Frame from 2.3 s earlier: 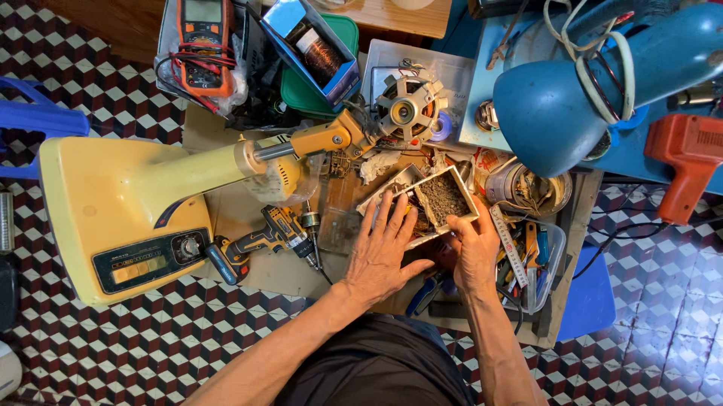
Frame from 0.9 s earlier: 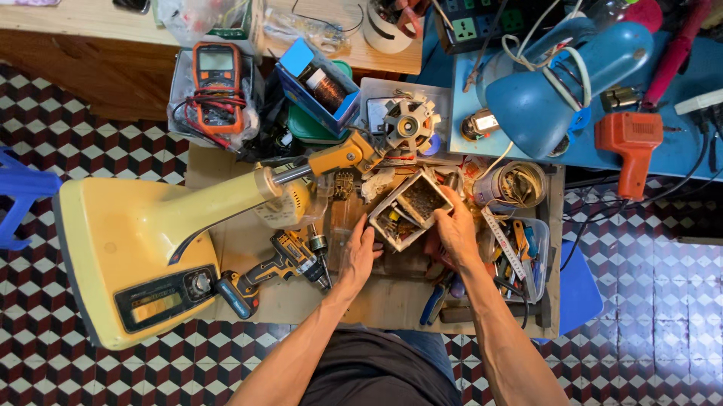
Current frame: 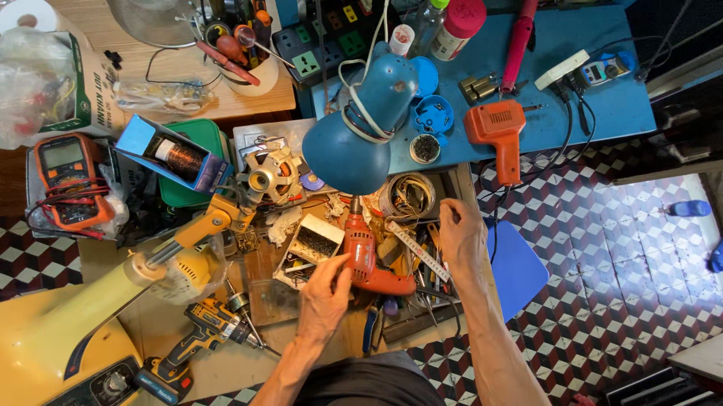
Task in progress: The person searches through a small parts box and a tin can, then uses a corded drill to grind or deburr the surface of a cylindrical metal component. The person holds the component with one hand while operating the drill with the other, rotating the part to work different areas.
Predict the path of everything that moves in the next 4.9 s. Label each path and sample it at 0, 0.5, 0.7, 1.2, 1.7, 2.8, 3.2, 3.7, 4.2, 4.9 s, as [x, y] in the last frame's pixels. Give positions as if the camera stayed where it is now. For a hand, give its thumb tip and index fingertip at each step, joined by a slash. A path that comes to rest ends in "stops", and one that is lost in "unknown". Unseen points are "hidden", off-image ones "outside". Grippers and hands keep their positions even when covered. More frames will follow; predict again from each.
tin can of scraps: [408, 197] [411, 197] [412, 200] [398, 209] [396, 215] [396, 215] [396, 215] [396, 215] [396, 215] [396, 221]
dark sandpaper scrap: hidden hidden hidden hidden [400, 220] [408, 232] [433, 224] [440, 223] [441, 228] [435, 226]
left hand: [346, 271]/[346, 254] [411, 195]/[402, 196] [413, 193]/[403, 195] [396, 207]/[393, 209] [390, 223]/[392, 228] [394, 230]/[404, 239] [398, 240]/[401, 238] [389, 244]/[388, 241] [385, 235]/[387, 234] [386, 237]/[385, 246]
right hand: [445, 207]/[443, 207] [429, 193]/[433, 186] [432, 203]/[434, 194] [424, 210]/[423, 203] [429, 204]/[424, 203] [415, 228]/[412, 228] [437, 224]/[438, 226] [449, 218]/[443, 224] [447, 223]/[442, 234] [441, 225]/[438, 224]

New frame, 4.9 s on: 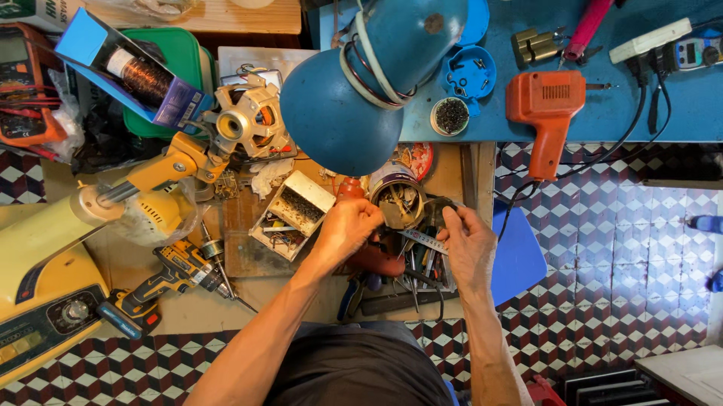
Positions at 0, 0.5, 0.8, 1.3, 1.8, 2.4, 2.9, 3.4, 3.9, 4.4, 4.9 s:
tin can of scraps: [396, 196] [392, 188] [372, 193] stops
gray-brown sandpaper strip: hidden [376, 221] [377, 226] [367, 211] [363, 226] [366, 238] [357, 207] [357, 208] [361, 212] [352, 214] [363, 214]
left hand: [381, 213]/[379, 222] [373, 225]/[377, 215] [368, 222]/[372, 215] [360, 219]/[357, 195] [355, 210]/[361, 206] [359, 210]/[363, 204] [324, 195]/[338, 195] [325, 200]/[343, 200] [325, 203]/[346, 203] [335, 227]/[331, 219] [342, 243]/[333, 237]
right hand: [448, 211]/[444, 208] [397, 209]/[394, 199] [417, 207]/[402, 217] [381, 222]/[379, 218] [374, 226]/[374, 226] [376, 222]/[373, 223] [385, 208]/[386, 195] [385, 207]/[386, 189] [391, 206]/[391, 193] [381, 218]/[376, 206] [393, 213]/[395, 208]

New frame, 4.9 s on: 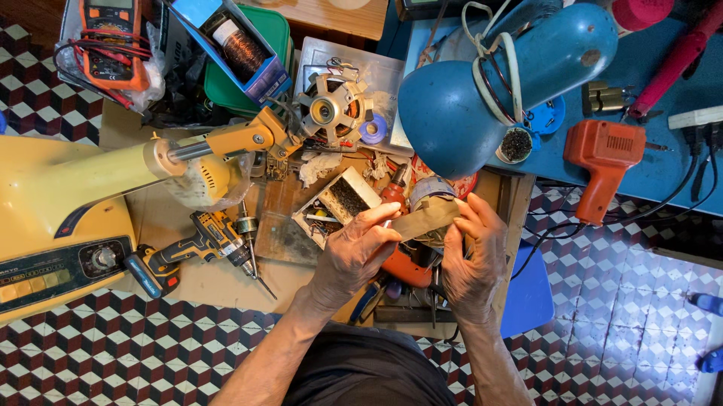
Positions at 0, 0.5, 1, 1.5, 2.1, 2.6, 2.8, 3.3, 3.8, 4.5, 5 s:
tin can of scraps: [433, 200] [433, 200] [436, 211] [478, 195] [459, 185] [452, 181] stops
gray-brown sandpaper strip: [425, 219] [355, 211] [263, 222] [303, 233] [297, 246] [292, 240] [311, 256] [318, 279] [296, 262] [300, 257] [309, 241]
left hand: [399, 242]/[395, 234] [346, 221]/[345, 208] [246, 230]/[256, 224] [280, 235]/[287, 230] [276, 247]/[281, 238] [283, 242]/[293, 236] [302, 249]/[313, 247] [293, 257]/[316, 265] [293, 260]/[303, 258] [294, 254]/[305, 253] [315, 238]/[316, 235]
right hand: [452, 224]/[456, 219] [470, 225]/[478, 212] [451, 217]/[465, 205] [483, 206]/[478, 209] [473, 180]/[467, 174] [486, 197]/[496, 190] [391, 256]/[393, 238] [331, 278]/[331, 276] [374, 262]/[386, 242] [505, 200]/[532, 167] [509, 199]/[531, 160]

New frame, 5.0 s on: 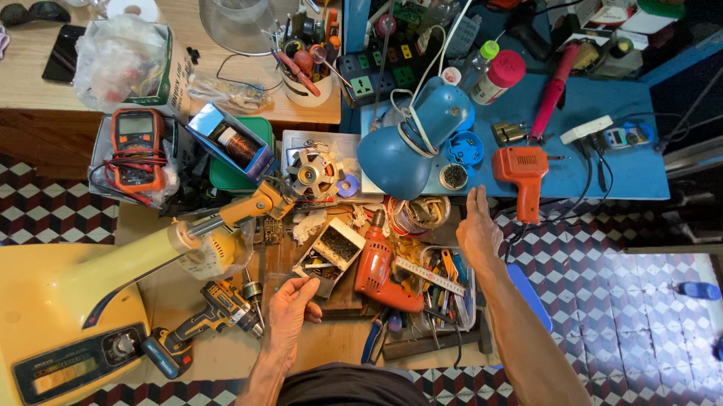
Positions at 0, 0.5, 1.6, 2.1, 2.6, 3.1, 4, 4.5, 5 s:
red corded drill: [376, 268] [376, 268] [376, 268] [376, 268] [376, 266] [381, 268] [414, 277] [452, 309] [422, 361]
gray-brown sandpaper strip: [311, 286] [315, 282] [321, 311] [310, 303] [277, 282] [274, 333] [305, 301] stops
left hand: [315, 281]/[316, 281] [301, 278]/[313, 272] [302, 294]/[311, 293] [296, 283]/[302, 286] [266, 280]/[270, 271] [262, 319]/[267, 318] [296, 283]/[293, 274] [262, 279]/[246, 282] [272, 284]/[251, 286]
right hand: [467, 220]/[474, 186] [394, 268]/[394, 256] [323, 307]/[321, 318] [317, 316]/[315, 323] [374, 289]/[386, 266] [389, 303]/[396, 260] [412, 311]/[421, 298] [455, 358]/[466, 329] [442, 386]/[433, 351]

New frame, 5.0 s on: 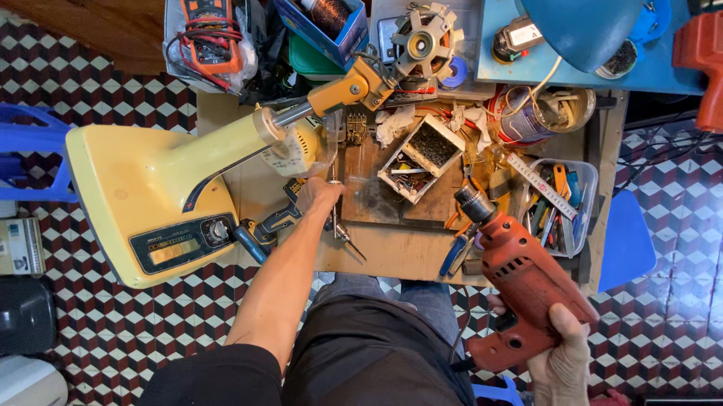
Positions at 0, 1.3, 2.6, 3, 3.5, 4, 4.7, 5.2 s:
red corded drill: [531, 282] [517, 278] [462, 258] [453, 258] [437, 245] stops
cylindrical metal rotor with shaft: [336, 189] [408, 124] [375, 51] [337, 30] [353, 43] [349, 55] [343, 62] [341, 51]
left hand: [352, 187]/[330, 188] [411, 130]/[399, 118] [389, 92]/[431, 89] [357, 77]/[415, 69] [378, 88]/[423, 87] [378, 101]/[419, 99] [373, 102]/[411, 95] [432, 111]/[438, 94]
right hand: [561, 311]/[542, 273] [553, 296]/[521, 260] [499, 274]/[457, 237] [505, 289]/[450, 232] [490, 242]/[438, 221] [492, 247]/[446, 219] [493, 246]/[441, 226] [494, 244]/[449, 218]

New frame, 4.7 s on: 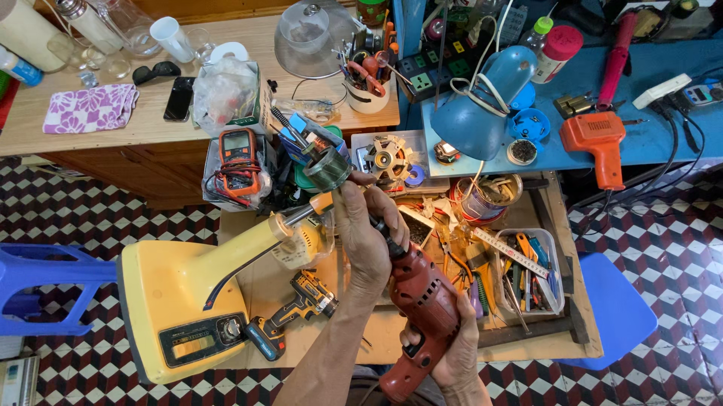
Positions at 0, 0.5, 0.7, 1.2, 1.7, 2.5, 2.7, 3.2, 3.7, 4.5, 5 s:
red corded drill: [426, 303] [427, 302] [429, 290] [429, 293] [425, 307] [576, 375] [585, 398] [644, 370] [609, 317] [630, 380] [605, 368]
cylindrical metal rotor with shaft: [328, 169] [329, 168] [338, 163] [352, 156] [330, 169] [479, 253] [501, 263] [559, 218] [497, 211] [503, 250] [470, 260]
left hand: [347, 188]/[371, 183] [385, 190]/[391, 183] [416, 209]/[413, 206] [432, 220]/[422, 239] [419, 221]/[406, 237] [553, 299]/[554, 316] [581, 326]/[583, 343] [495, 321]/[493, 314] [398, 285]/[380, 274] [406, 307]/[403, 304] [393, 271]/[387, 278]
right hand: [465, 293]/[423, 286] [466, 292]/[429, 279] [469, 284]/[431, 276] [469, 285]/[422, 281] [467, 292]/[423, 281] [630, 381]/[571, 352] [627, 380]/[576, 353] [704, 399]/[649, 371] [659, 320]/[619, 312] [686, 389]/[629, 367] [649, 367]/[610, 356]

